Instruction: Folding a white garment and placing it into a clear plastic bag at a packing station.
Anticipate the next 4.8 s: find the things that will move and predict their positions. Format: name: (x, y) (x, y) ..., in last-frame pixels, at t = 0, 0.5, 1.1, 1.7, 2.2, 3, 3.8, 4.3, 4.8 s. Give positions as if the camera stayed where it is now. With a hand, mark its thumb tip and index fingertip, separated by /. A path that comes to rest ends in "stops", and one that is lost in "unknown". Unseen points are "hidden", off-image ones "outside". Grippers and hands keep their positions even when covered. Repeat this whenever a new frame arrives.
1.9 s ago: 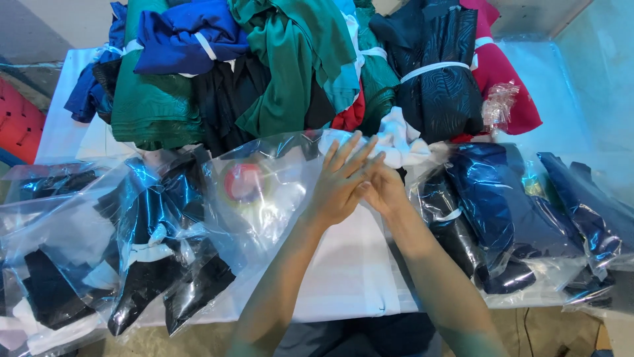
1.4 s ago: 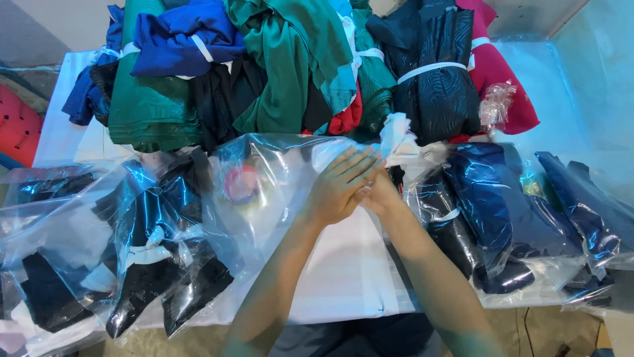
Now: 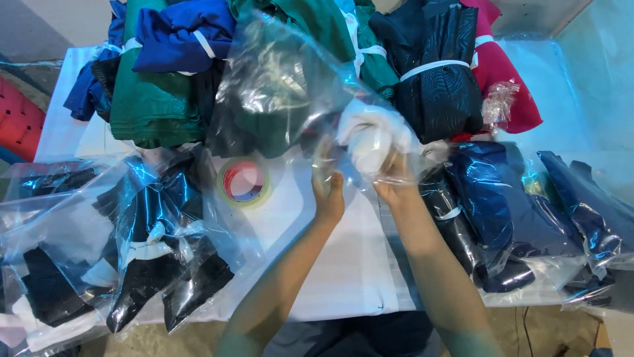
white garment: (374, 136) (369, 142) (368, 170) (336, 139) (307, 142) (341, 129) (337, 172) (332, 201) (336, 195)
clear plastic bag: (302, 104) (326, 117) (289, 104) (279, 102) (259, 92) (344, 124) (357, 164) (358, 198) (366, 191)
left hand: (334, 172)/(324, 138) (366, 178)/(363, 164) (301, 139)/(291, 126) (302, 138)/(288, 131) (299, 137)/(276, 133) (350, 184)/(357, 159) (233, 135)/(301, 121) (320, 164)/(331, 170) (347, 160)/(335, 138)
right hand: (361, 149)/(346, 146) (361, 193)/(362, 144) (332, 165)/(335, 155) (344, 172)/(347, 161) (334, 168)/(339, 159) (378, 146)/(371, 133) (367, 157)/(380, 144) (338, 163)/(351, 158) (341, 159)/(360, 154)

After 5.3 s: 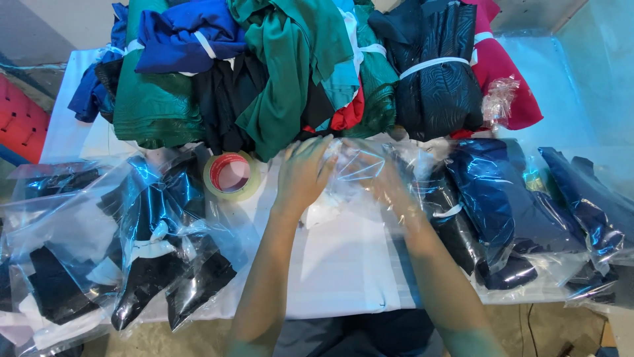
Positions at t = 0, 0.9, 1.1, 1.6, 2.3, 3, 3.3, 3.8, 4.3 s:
white garment: (332, 190) (328, 206) (326, 191) (334, 173) (342, 162) (342, 169) (344, 177) (348, 185) (346, 196)
clear plastic bag: (357, 186) (366, 173) (354, 150) (337, 118) (350, 108) (347, 112) (346, 121) (349, 133) (350, 151)
left hand: (335, 155)/(332, 137) (321, 185)/(317, 161) (319, 171)/(317, 152) (311, 149)/(305, 131) (324, 177)/(312, 138) (324, 154)/(318, 139) (315, 146)/(318, 146) (316, 148)/(314, 139) (308, 141)/(315, 144)
right hand: (370, 163)/(346, 141) (455, 122)/(472, 122) (457, 135)/(495, 105) (390, 136)/(396, 129) (365, 150)/(369, 139) (371, 147)/(379, 153) (382, 138)/(375, 145) (384, 144)/(376, 141) (381, 146)/(374, 144)

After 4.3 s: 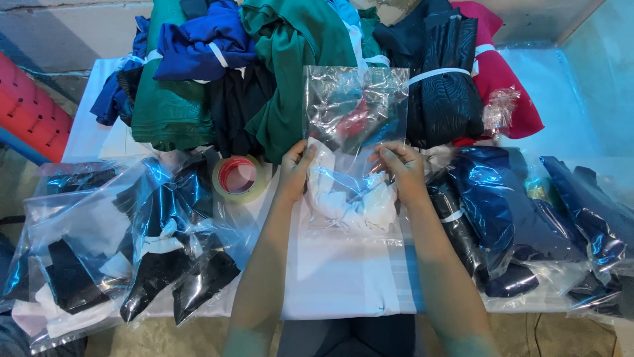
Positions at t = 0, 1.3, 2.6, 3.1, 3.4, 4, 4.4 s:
clear plastic bag: (354, 155) (353, 182) (351, 194) (352, 194) (350, 196) (351, 195) (348, 191)
left hand: (313, 144)/(320, 147) (308, 148)/(314, 138) (332, 165)/(333, 149) (361, 182)/(353, 165) (358, 181)/(355, 160) (354, 174)/(348, 158) (306, 147)/(293, 135)
right hand: (384, 150)/(377, 148) (389, 148)/(383, 142) (376, 152)/(373, 143) (362, 151)/(358, 143) (358, 160)/(350, 151) (358, 164)/(354, 151) (375, 179)/(372, 170)

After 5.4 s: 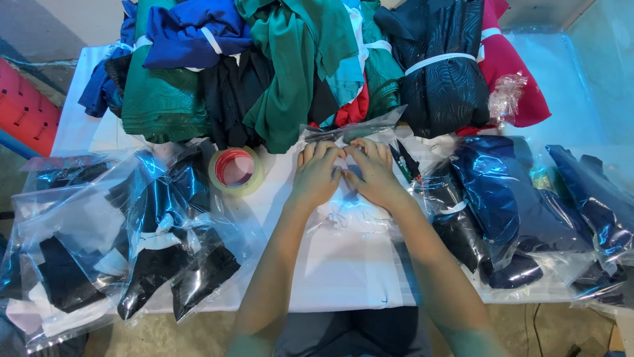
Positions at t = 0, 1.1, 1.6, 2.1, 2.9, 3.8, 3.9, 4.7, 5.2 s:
clear plastic bag: (349, 178) (346, 182) (347, 193) (348, 198) (349, 195) (357, 193) (357, 196) (354, 195) (352, 191)
left hand: (338, 168)/(342, 161) (280, 156)/(280, 151) (331, 166)/(338, 151) (321, 158)/(334, 152) (311, 154)/(316, 143) (348, 164)/(343, 150) (347, 164)/(344, 151) (305, 158)/(309, 150) (294, 140)/(298, 131)
right hand: (346, 170)/(344, 153) (361, 139)/(358, 147) (337, 181)/(340, 172) (363, 158)/(365, 147) (362, 167)/(362, 146) (359, 162)/(361, 146) (360, 157)/(362, 146) (386, 149)/(387, 150) (387, 150)/(392, 141)

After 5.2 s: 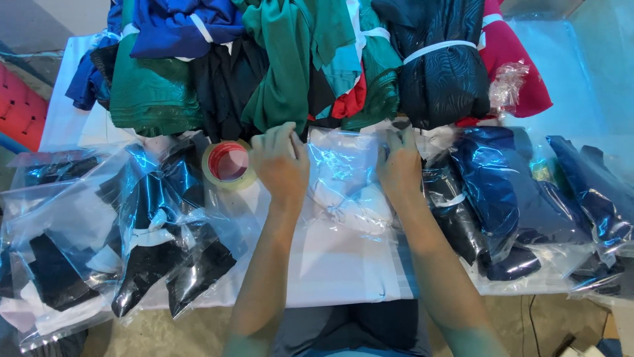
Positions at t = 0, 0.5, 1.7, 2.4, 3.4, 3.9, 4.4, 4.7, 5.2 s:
clear plastic bag: (349, 184) (338, 194) (346, 188) stops
roll of clear tape: (230, 164) (224, 162) (346, 95) (358, 102) (364, 98) (363, 95) (355, 93) (359, 99) (368, 99)
left hand: (288, 134)/(292, 124) (247, 153)/(235, 126) (354, 109)/(330, 76) (372, 152)/(336, 66) (366, 102)/(359, 108) (370, 103)/(360, 104) (363, 107)/(357, 97) (351, 90)/(358, 93) (367, 103)/(367, 101)
right hand: (384, 143)/(389, 133) (338, 170)/(335, 149) (368, 114)/(355, 114) (380, 89)/(365, 84) (373, 107)/(369, 75) (373, 107)/(368, 78) (372, 108)/(363, 84) (370, 114)/(363, 107) (382, 93)/(369, 83)

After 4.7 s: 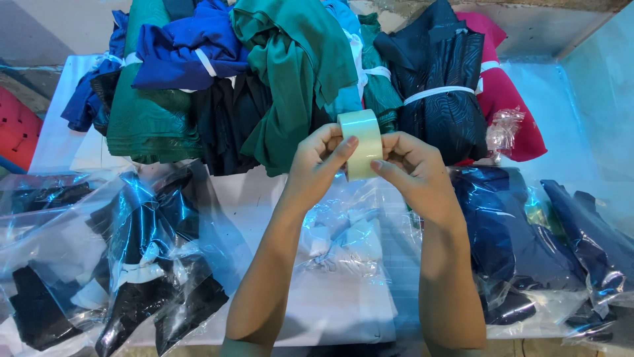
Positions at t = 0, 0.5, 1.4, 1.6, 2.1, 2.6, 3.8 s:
roll of clear tape: (361, 144) (370, 146) (361, 141) (361, 143) (360, 131) (357, 133) (359, 139)
left hand: (354, 138)/(360, 137) (370, 152)/(369, 147) (359, 140)/(355, 135) (364, 146)/(358, 142) (357, 156)/(358, 119) (359, 156)/(354, 120) (346, 159)/(353, 132)
right hand: (372, 160)/(365, 152) (384, 142)/(371, 129) (385, 156)/(375, 151) (385, 157)/(378, 155) (373, 154)/(366, 143) (369, 154)/(361, 150) (376, 162)/(367, 162)

